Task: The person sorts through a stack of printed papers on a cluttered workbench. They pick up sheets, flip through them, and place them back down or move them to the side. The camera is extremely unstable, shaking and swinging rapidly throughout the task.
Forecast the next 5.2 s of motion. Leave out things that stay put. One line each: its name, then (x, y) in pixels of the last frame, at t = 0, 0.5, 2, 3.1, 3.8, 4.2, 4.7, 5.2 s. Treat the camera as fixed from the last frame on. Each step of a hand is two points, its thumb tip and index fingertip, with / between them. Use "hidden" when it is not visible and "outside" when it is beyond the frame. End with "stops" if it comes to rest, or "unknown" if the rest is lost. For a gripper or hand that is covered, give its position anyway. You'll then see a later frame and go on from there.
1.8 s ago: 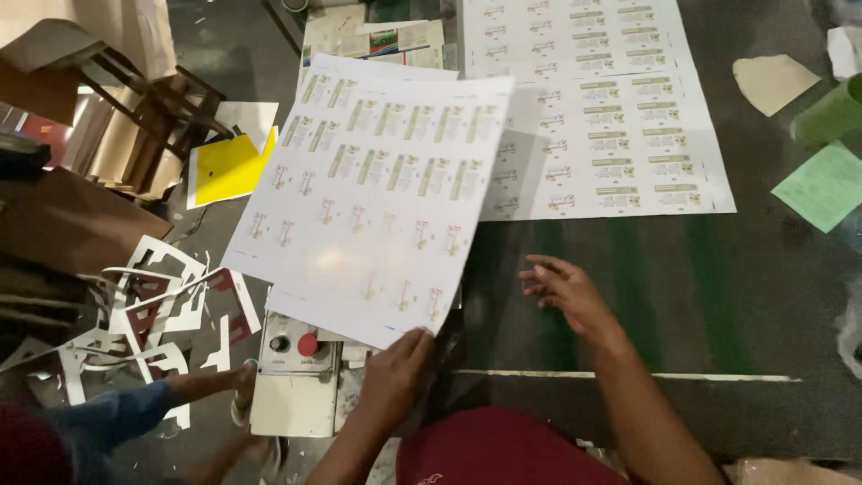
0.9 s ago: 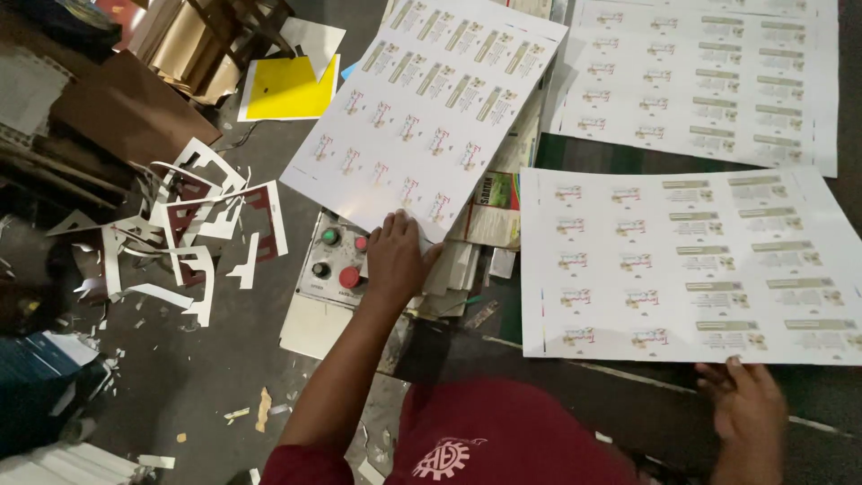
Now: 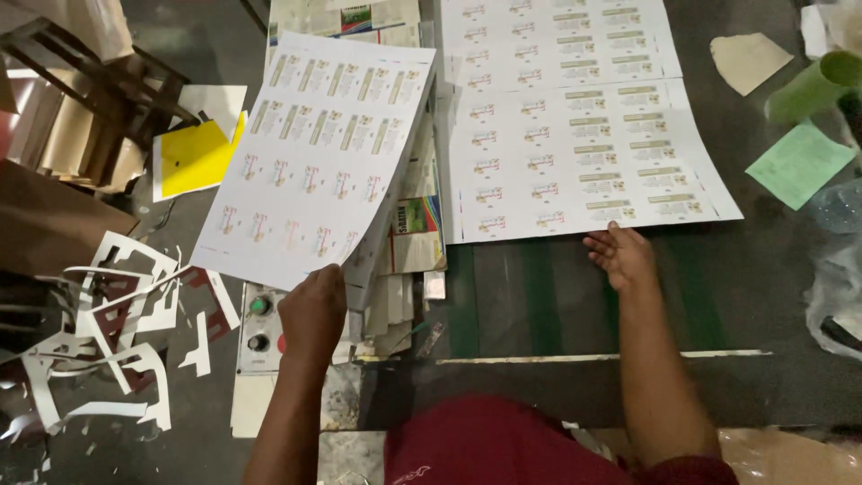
white printed label sheet: (582, 159) (562, 103) (562, 103) (562, 103) hidden hidden hidden hidden
white printed label sheet: (318, 159) (301, 215) (585, 191) (564, 112) stops
white printed label sheet: hidden (250, 153) (320, 156) (425, 232) (614, 244) (591, 210) (572, 157) (572, 157)
white printed label sheet: hidden hidden hidden (310, 161) (310, 161) (326, 163) (315, 162) (328, 251)
left hand: (338, 273)/(335, 284) (419, 347)/(417, 325) (355, 285)/(348, 293) (412, 409)/(421, 382) (376, 289)/(344, 272) (370, 287)/(357, 287) (349, 283)/(348, 287) (409, 379)/(408, 362)
right hand: (612, 225)/(607, 227) (515, 256)/(504, 250) (606, 256)/(600, 258) (511, 258)/(503, 258) (645, 308)/(642, 303) (609, 270)/(603, 270) (596, 259)/(586, 258) (491, 255)/(484, 249)

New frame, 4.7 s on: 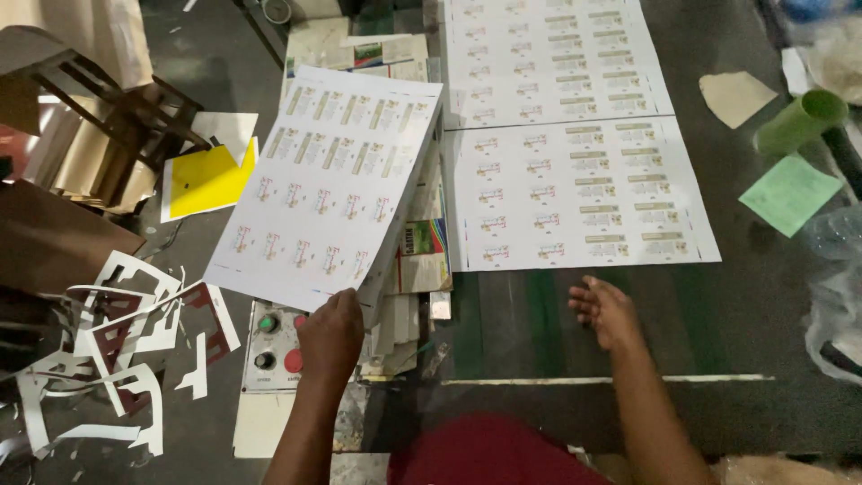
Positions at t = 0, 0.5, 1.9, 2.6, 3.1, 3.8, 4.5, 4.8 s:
white printed label sheet: (330, 182) (350, 258) (583, 237) (536, 151) stops
white printed label sheet: hidden (276, 175) (328, 182) (313, 194) (389, 254) (601, 281) (586, 208) (546, 118)
white printed label sheet: hidden hidden hidden hidden (284, 173) (284, 173) (332, 182) (325, 184)
left hand: (351, 301)/(350, 306) (409, 399)/(409, 381) (359, 304)/(352, 313) (371, 322)/(367, 322) (413, 401)/(416, 387) (375, 312)/(339, 289) (346, 304)/(344, 315) (338, 299)/(336, 304)
right hand: (591, 281)/(582, 280) (490, 275)/(482, 270) (618, 289)/(615, 285) (562, 290)/(553, 285) (511, 259)/(501, 258) (660, 337)/(658, 326) (616, 278)/(611, 276) (608, 275)/(600, 272)

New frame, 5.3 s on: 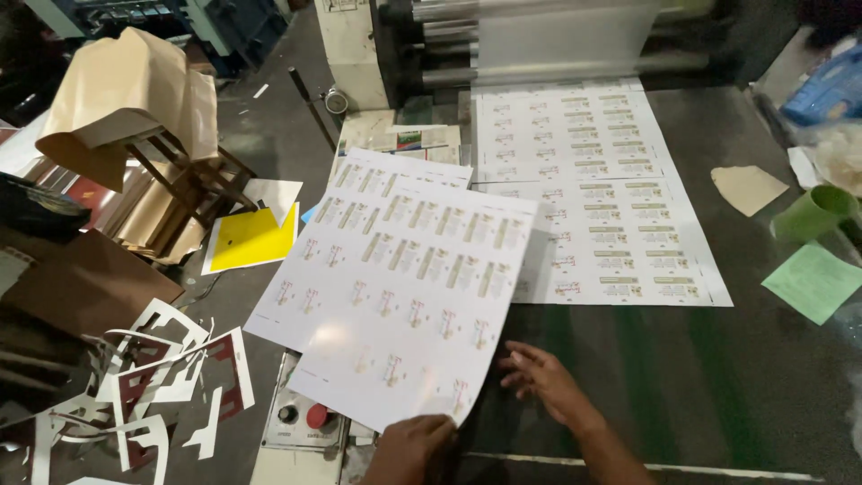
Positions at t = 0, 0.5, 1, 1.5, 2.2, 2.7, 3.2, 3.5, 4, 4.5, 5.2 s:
white printed label sheet: (420, 296) (498, 320) (630, 343) (612, 297) (552, 248) stops
white printed label sheet: (326, 232) (326, 232) (326, 232) (398, 256) (380, 320) (393, 395) (594, 384) (621, 348) (578, 161) stops
white printed label sheet: hidden hidden hidden hidden (319, 257) (319, 257) (319, 257) (383, 257) (409, 263) (414, 318) (561, 368)
left hand: (447, 438)/(446, 426) (435, 471)/(430, 436) (407, 365)/(380, 343) (389, 364)/(380, 372) (418, 445)/(414, 437) outside/(387, 470) (401, 368)/(369, 334) (395, 364)/(383, 362) (377, 355)/(374, 364) (435, 425)/(433, 420) (428, 446)/(423, 427)
right hand: (521, 354)/(511, 348) (578, 365)/(570, 358) (683, 426)/(684, 415) (641, 365)/(635, 362) (506, 377)/(497, 369) (559, 398)/(555, 391) (680, 454)/(681, 443) (662, 409)/(659, 405) (646, 371)/(635, 366) (540, 406)/(530, 401) (639, 411)/(635, 407)

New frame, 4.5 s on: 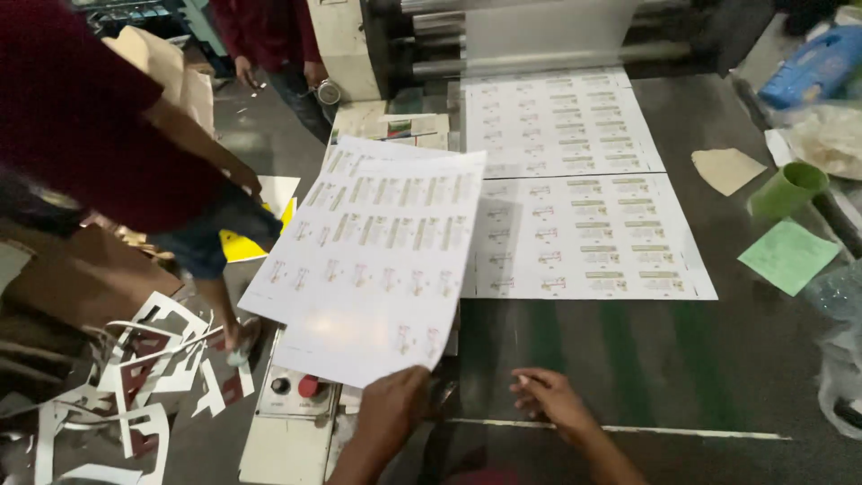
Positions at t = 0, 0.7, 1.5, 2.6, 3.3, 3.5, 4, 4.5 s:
white printed label sheet: (384, 256) (538, 329) (597, 292) (563, 173) stops
white printed label sheet: (296, 232) (296, 232) (365, 229) (380, 266) (559, 325) (606, 338) (600, 288) (558, 185)
left hand: (421, 389)/(419, 385) (415, 411)/(410, 393) (374, 330)/(370, 336) (417, 395)/(419, 384) (420, 404)/(415, 386) (405, 346)/(394, 328) (396, 343)/(378, 336) (363, 335)/(363, 340)
right hand: (526, 377)/(516, 374) (620, 379)/(617, 376) (643, 359)/(638, 352) (525, 359)/(516, 353) (625, 386)/(626, 380) (666, 417)/(666, 405) (643, 364)/(640, 355) (621, 338)/(613, 335)

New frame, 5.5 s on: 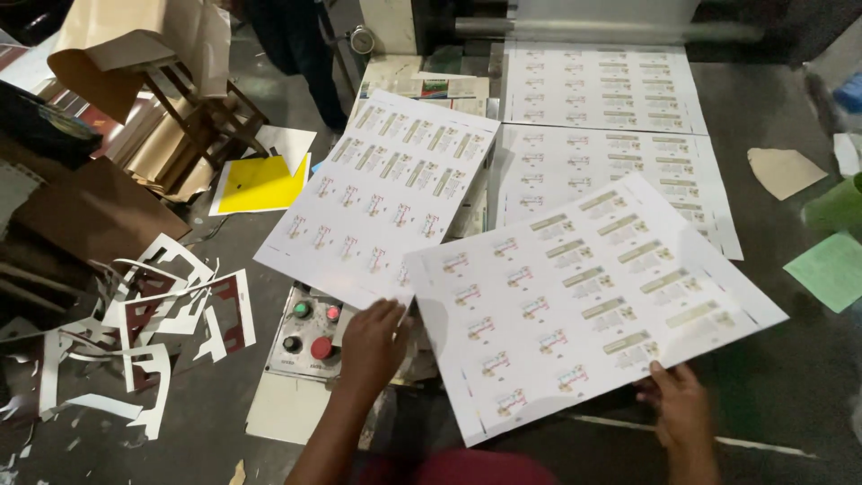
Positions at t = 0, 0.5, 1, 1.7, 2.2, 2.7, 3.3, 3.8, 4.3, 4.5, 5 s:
white printed label sheet: (579, 303) (642, 305) (646, 260) (635, 190) stops
white printed label sheet: (384, 195) (390, 183) (395, 188) (391, 182) (442, 278) (500, 301) (649, 285) (630, 237) (631, 194) stops
white printed label sheet: hidden hidden hidden hidden (372, 182) (372, 182) (398, 182) (396, 194) (386, 186) (419, 211) (488, 304)
left hand: (408, 324)/(401, 308) (406, 305)/(386, 302) (379, 293)/(377, 302) (384, 260)/(377, 269) (429, 435)/(426, 426) (425, 443)/(432, 391) (409, 309)/(390, 296) (380, 303)/(373, 313) (379, 265)/(373, 272) (432, 337)/(426, 331) (432, 463)/(435, 430)
right hand: (650, 362)/(648, 350) (687, 393)/(691, 382) (659, 329)/(657, 324) (598, 346)/(590, 336) (538, 314)/(529, 302) (606, 338)/(602, 328) (702, 373)/(706, 364) (663, 305)/(656, 302) (623, 337)/(615, 329) (563, 331)/(555, 323) (562, 324)/(556, 325)

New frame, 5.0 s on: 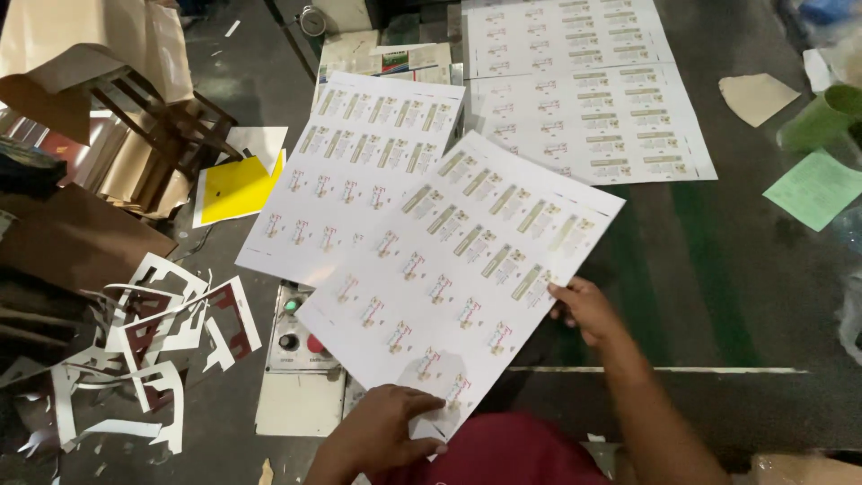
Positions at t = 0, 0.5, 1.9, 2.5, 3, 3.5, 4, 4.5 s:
white printed label sheet: (455, 276) (625, 251) (568, 120) stops
white printed label sheet: (353, 172) (353, 172) (449, 259) (616, 262) (604, 222) (582, 152) stops
white printed label sheet: hidden hidden (350, 174) (350, 174) (357, 174) (357, 171) (397, 241) (477, 259)
left hand: (436, 439)/(436, 408) (406, 295)/(381, 274) (426, 430)/(430, 424) (402, 286)/(388, 272) (387, 293)/(379, 302) (364, 283)/(364, 290) (436, 388)/(429, 387) (424, 398)/(421, 376)
right hand: (551, 288)/(546, 289) (674, 323)/(670, 318) (551, 283)/(543, 283) (684, 329)/(685, 320) (653, 290)/(650, 285) (637, 268)/(631, 268) (530, 280)/(517, 277) (573, 287)/(564, 284)

